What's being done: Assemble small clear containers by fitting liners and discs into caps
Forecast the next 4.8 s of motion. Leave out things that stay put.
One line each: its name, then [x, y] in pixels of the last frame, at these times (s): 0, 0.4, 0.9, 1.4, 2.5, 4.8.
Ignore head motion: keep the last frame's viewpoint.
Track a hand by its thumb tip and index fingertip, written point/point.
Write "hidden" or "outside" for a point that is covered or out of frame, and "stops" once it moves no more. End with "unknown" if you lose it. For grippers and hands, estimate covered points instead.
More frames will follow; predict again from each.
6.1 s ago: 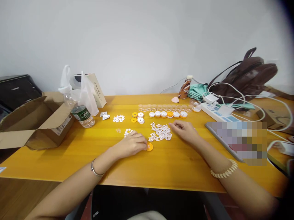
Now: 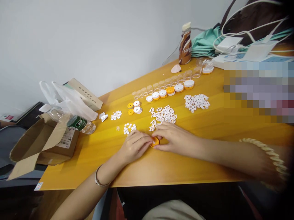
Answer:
left hand: [150, 143]/[153, 141] [150, 146]/[154, 144] [146, 152]/[152, 142] stops
right hand: [154, 145]/[154, 141] [156, 147]/[155, 143] [159, 148]/[153, 141] [159, 147]/[155, 142] [159, 147]/[157, 146] [155, 145]/[152, 142]

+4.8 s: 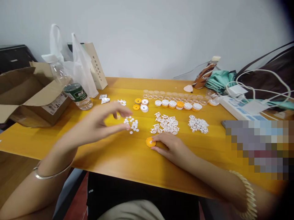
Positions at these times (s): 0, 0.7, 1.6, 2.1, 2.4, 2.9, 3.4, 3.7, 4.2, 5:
orange round cap: [151, 142] [148, 141] [147, 144] [146, 144] [147, 142] [147, 140] [147, 138] stops
small white disc: hidden hidden [145, 143] [144, 143] [145, 142] [145, 139] [145, 137] stops
small white disc: hidden hidden hidden hidden hidden [140, 129] [140, 129] [151, 131] [152, 134] hidden
right hand: [154, 147]/[152, 143] [151, 145]/[149, 140] [149, 148]/[148, 143] [149, 147]/[147, 142] [150, 146]/[149, 141] [151, 143]/[149, 138] [151, 141]/[148, 136] [153, 136]/[151, 132] [154, 134]/[152, 135] [153, 139]/[150, 140]

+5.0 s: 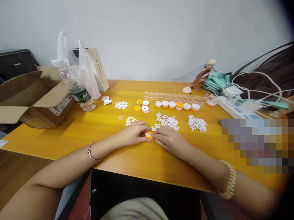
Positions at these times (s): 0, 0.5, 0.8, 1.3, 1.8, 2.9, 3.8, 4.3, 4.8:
orange round cap: [149, 135] [149, 135] [150, 133] [153, 133] [156, 129] [157, 130] [160, 129] [160, 129] [159, 131]
white round cap: [158, 103] [158, 103] [158, 103] [158, 103] [158, 103] [156, 105] [153, 121] [157, 128] [157, 130]
small white disc: hidden hidden [152, 134] [153, 135] [157, 131] [159, 132] [160, 131] hidden hidden
left hand: [152, 141]/[151, 133] [151, 140]/[151, 133] [151, 139]/[155, 131] [150, 138]/[153, 126] [153, 110]/[155, 104] [156, 109]/[157, 105] [149, 124]/[154, 117] [154, 131]/[160, 124] [153, 134]/[161, 127]
right hand: [155, 138]/[151, 138] [155, 139]/[152, 140] [157, 133]/[155, 129] [155, 137]/[154, 125] [158, 135]/[155, 125] [158, 136]/[158, 126] [158, 136]/[161, 125] [157, 136]/[160, 127] [157, 137]/[162, 124]

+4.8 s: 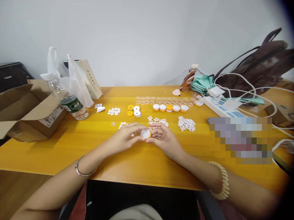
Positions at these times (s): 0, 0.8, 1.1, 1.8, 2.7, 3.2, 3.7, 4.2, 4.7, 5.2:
orange round cap: [148, 134] [147, 133] [146, 133] [144, 141] [145, 152] [145, 151] [143, 146] [142, 144] [142, 140] [145, 147]
white round cap: [145, 134] [142, 131] [134, 145] [133, 149] stops
small white disc: hidden hidden [149, 134] hidden hidden hidden [145, 148] [143, 147] [143, 143] hidden
left hand: [143, 137]/[150, 130] [141, 135]/[144, 127] [134, 149]/[138, 144] [142, 143]/[146, 141] [142, 153]/[146, 153] [139, 157]/[144, 156] [137, 147]/[146, 145] [141, 142]/[141, 140] [141, 138]/[140, 135] [141, 150]/[146, 151]
right hand: [147, 140]/[151, 128] [146, 138]/[148, 130] [147, 137]/[148, 129] [144, 146]/[145, 136] [148, 155]/[142, 148] [148, 155]/[142, 146] [147, 151]/[142, 141] [145, 151]/[143, 141] [145, 147]/[144, 137] [145, 153]/[142, 144]

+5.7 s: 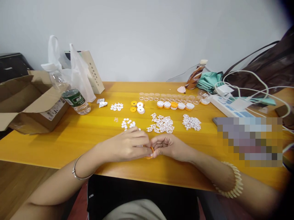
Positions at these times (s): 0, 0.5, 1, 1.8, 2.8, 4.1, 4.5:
orange round cap: [150, 153] [152, 159] [153, 165] [153, 156] [148, 139] [152, 133] [152, 134]
white round cap: [139, 147] [139, 147] [139, 147] [139, 147] [139, 147] [148, 133] [149, 136]
left hand: [146, 153]/[148, 153] [151, 160]/[149, 159] [151, 165]/[151, 165] [145, 160]/[152, 159] [150, 135]/[147, 133] [145, 138]/[149, 130] [146, 137]/[154, 134]
right hand: [152, 156]/[147, 151] [153, 163]/[152, 160] [155, 167]/[150, 162] [154, 158]/[148, 154] [149, 146]/[150, 136] [151, 139]/[153, 130] [151, 141]/[151, 132]

